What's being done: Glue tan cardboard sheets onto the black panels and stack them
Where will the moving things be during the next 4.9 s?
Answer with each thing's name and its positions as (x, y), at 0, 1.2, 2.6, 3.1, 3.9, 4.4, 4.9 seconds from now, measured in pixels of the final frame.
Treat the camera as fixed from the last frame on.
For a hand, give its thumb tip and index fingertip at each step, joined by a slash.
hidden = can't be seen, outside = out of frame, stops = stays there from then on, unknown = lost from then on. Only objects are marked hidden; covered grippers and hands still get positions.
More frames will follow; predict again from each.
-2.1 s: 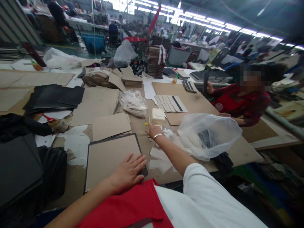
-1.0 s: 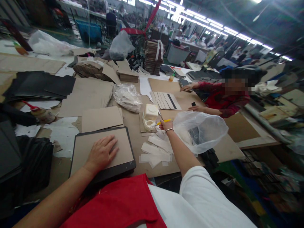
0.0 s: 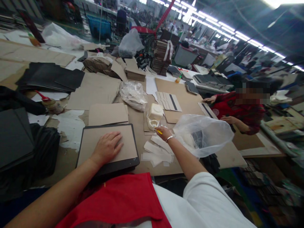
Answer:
yellow-handled glue brush: (159, 132) (153, 117) (163, 116) (146, 118) (156, 118) stops
white fabric strip: hidden hidden hidden hidden hidden (160, 145) (146, 139)
left hand: (122, 143)/(122, 137) (111, 157)/(113, 146) (112, 157)/(114, 147) (112, 156)/(114, 146) (113, 158)/(114, 147) (113, 158)/(113, 147) (136, 147)/(128, 130)
right hand: (157, 132)/(155, 129) (151, 115)/(153, 119) (159, 113)/(159, 117) (142, 117)/(143, 120) (156, 121)/(159, 118) (162, 148)/(161, 148) (151, 144)/(151, 148)

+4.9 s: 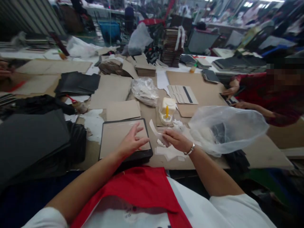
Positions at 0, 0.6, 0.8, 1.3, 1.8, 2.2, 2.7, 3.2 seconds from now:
white fabric strip: (157, 132) (126, 131) (125, 125) (125, 125) (125, 125) (128, 126) (123, 124) (123, 124)
left hand: (148, 139)/(140, 123) (109, 132)/(106, 132) (105, 127)/(105, 131) (105, 126)/(102, 131) (106, 125)/(102, 125) (121, 138)/(117, 126) (115, 148)/(114, 137) (114, 141)/(115, 130)
right hand: (162, 136)/(163, 141) (139, 126)/(146, 129) (138, 121)/(143, 125) (137, 121)/(143, 124) (141, 119)/(144, 117) (135, 134)/(138, 123) (139, 161)/(137, 146) (129, 140)/(132, 125)

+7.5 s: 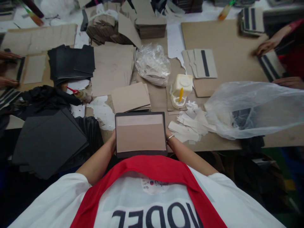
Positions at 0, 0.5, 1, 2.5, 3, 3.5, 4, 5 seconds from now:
stack of black panels with tan cardboard: hidden hidden (138, 142) (142, 134) (140, 131) stops

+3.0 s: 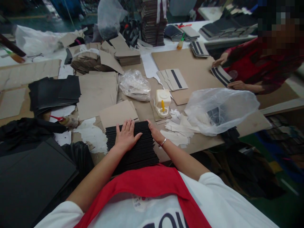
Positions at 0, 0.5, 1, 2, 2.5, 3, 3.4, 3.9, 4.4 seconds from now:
right hand: (149, 123)/(145, 120) (148, 121)/(145, 122) (147, 120)/(144, 121) (149, 126)/(145, 121) (149, 125)/(146, 121) (149, 127)/(147, 122) (151, 130)/(147, 122) stops

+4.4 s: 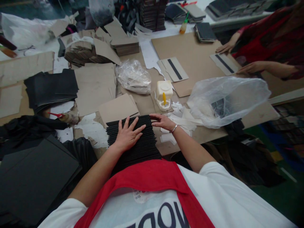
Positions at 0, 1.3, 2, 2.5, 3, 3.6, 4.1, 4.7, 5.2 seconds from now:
left hand: (141, 134)/(145, 126) (140, 136)/(145, 129) (140, 137)/(145, 130) (139, 138)/(146, 133) (139, 139)/(146, 134) unknown
right hand: (152, 125)/(148, 116) (151, 127)/(148, 117) (153, 131)/(148, 117) (152, 129)/(148, 117) (154, 134)/(150, 120) (153, 132)/(153, 120) (153, 133)/(154, 133) (152, 133)/(154, 130) (155, 139)/(154, 137)

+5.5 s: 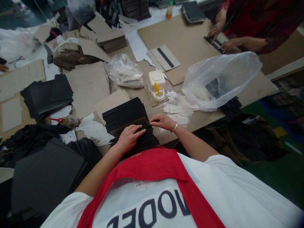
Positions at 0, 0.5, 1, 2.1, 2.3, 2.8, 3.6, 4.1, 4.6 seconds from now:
left hand: (137, 134)/(145, 130) (136, 135)/(145, 131) (136, 136)/(145, 132) (138, 136)/(146, 131) (141, 137)/(146, 132) (143, 137)/(146, 132) (143, 138)/(146, 132) (145, 140)/(146, 133) (145, 140)/(146, 133)
right hand: (150, 124)/(150, 124) (152, 129)/(149, 125) (152, 131)/(149, 125) (152, 131)/(149, 123) (152, 130)/(149, 124) (153, 132)/(150, 124) (154, 135)/(150, 125) (154, 135)/(150, 125) (156, 138)/(151, 125)

